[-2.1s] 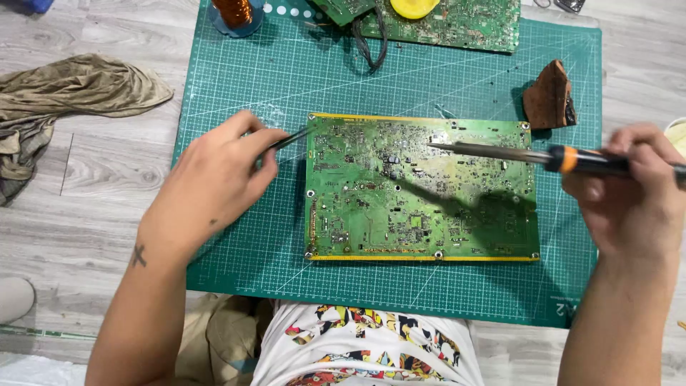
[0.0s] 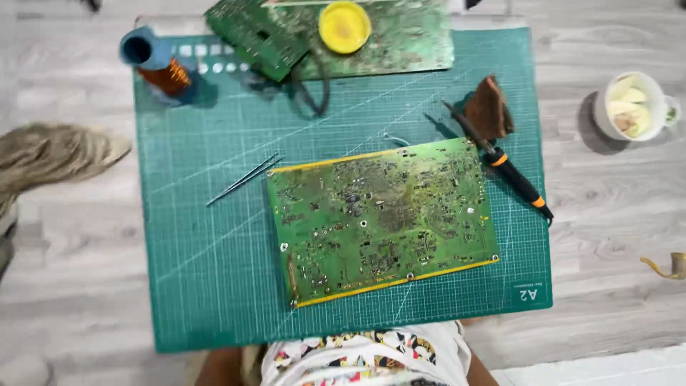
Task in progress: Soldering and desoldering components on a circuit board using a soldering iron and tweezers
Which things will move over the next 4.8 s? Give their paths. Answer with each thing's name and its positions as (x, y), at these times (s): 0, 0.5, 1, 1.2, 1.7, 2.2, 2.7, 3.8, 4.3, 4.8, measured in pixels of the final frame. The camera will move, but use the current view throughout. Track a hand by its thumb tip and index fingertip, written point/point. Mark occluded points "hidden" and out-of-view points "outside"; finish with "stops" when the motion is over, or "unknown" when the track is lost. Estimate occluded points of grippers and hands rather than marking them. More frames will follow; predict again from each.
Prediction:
black and orange soldering iron: (501, 162) (501, 162) (501, 162) (501, 162) (478, 221) (525, 228) (496, 207) (410, 256) (406, 260) (407, 270)
metal tweezers: (244, 179) (244, 179) (244, 179) (244, 179) (244, 179) (224, 212) (196, 191) (272, 250) (274, 256) (275, 256)
left hand: (246, 340)/(248, 329) outside outside outside (201, 373)/(191, 373) (195, 249)/(191, 232) (171, 230)/(163, 225) (252, 288)/(245, 275) stops

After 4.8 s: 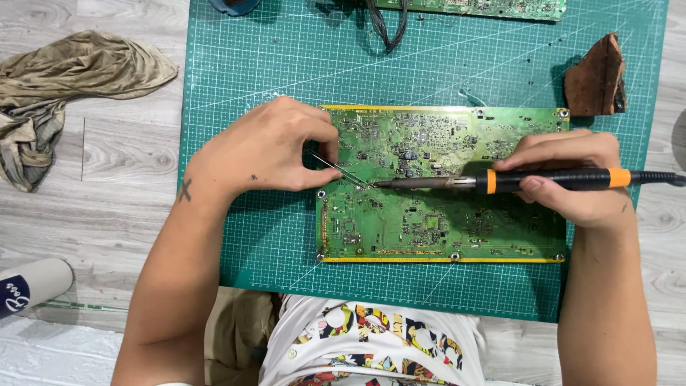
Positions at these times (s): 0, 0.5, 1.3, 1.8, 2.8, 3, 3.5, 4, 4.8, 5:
right hand: (524, 190)/(506, 170) (527, 204)/(503, 179) (531, 199)/(505, 173) (528, 199)/(505, 176) (539, 201)/(515, 174) (536, 202)/(510, 174) (536, 202)/(509, 175) (535, 202)/(510, 174) (528, 197)/(508, 175) (527, 198)/(510, 174)

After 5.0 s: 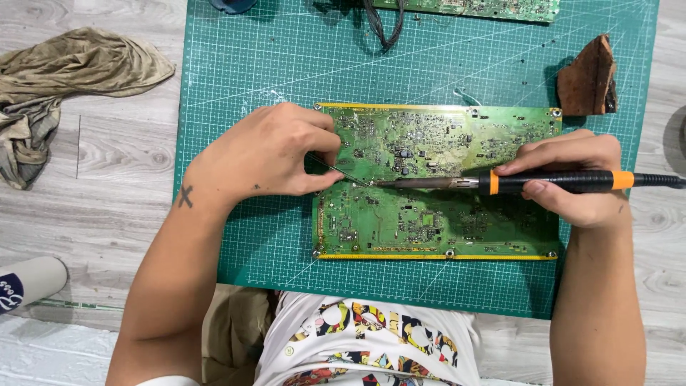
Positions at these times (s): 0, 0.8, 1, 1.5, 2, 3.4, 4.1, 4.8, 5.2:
right hand: (527, 195)/(510, 171) (525, 178)/(507, 158) (525, 173)/(508, 153) (523, 187)/(500, 165) (519, 187)/(497, 167) (523, 194)/(500, 173) (525, 188)/(502, 165) stops

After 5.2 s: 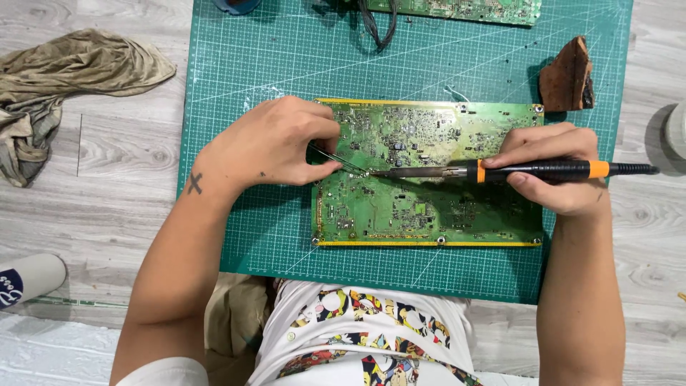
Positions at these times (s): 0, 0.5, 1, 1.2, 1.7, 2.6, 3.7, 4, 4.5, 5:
black and orange soldering iron: (491, 170) (490, 172) (488, 173) (488, 170) (498, 174) (484, 183) (480, 164) stops
metal tweezers: (329, 155) (331, 156) (333, 156) (332, 156) (303, 113) (312, 135) (325, 125) stops
left hand: (330, 164)/(319, 151) (332, 162)/(319, 151) (334, 164)/(321, 153) (327, 156)/(317, 148) (311, 117)/(287, 113) (329, 142)/(303, 129) (325, 130)/(313, 114) stops

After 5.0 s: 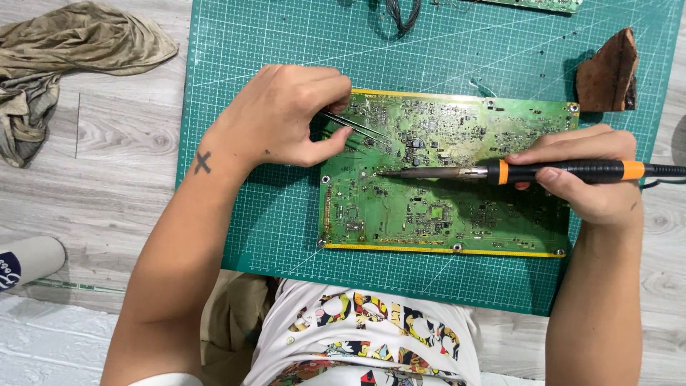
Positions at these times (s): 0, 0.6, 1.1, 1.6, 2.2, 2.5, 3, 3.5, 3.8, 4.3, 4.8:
black and orange soldering iron: (512, 172) (511, 165) (506, 164) (506, 166) (502, 166) (499, 168) (529, 158) (498, 166) stops
metal tweezers: (347, 122) (343, 119) outside outside outside outside outside (327, 140) stops
left hand: (342, 127)/(330, 110) (338, 121)/(325, 107) outside outside outside outside outside (317, 142)/(319, 134) stops
right hand: (537, 179)/(516, 157) (538, 170)/(519, 147) (534, 170)/(513, 150) (531, 171)/(513, 154) (529, 173)/(510, 155) (525, 173)/(507, 155) (565, 166)/(539, 139) (526, 171)/(505, 149) (525, 171)/(503, 149) stops

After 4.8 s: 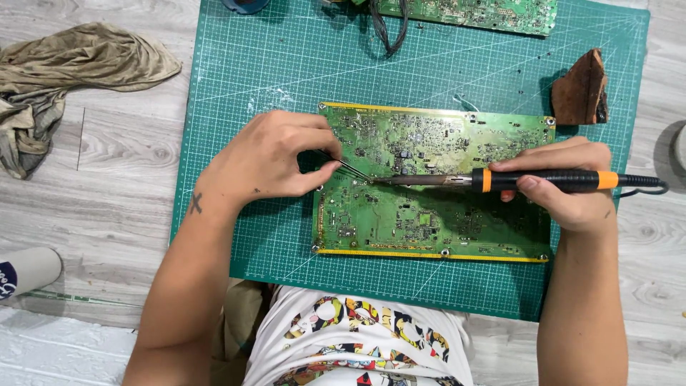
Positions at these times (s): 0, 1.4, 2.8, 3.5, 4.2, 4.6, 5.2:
right hand: (521, 185)/(504, 164) (526, 183)/(506, 161) (525, 178)/(510, 161) (520, 191)/(525, 170) (523, 196)/(527, 177) (523, 198)/(524, 175) (530, 181)/(532, 166)

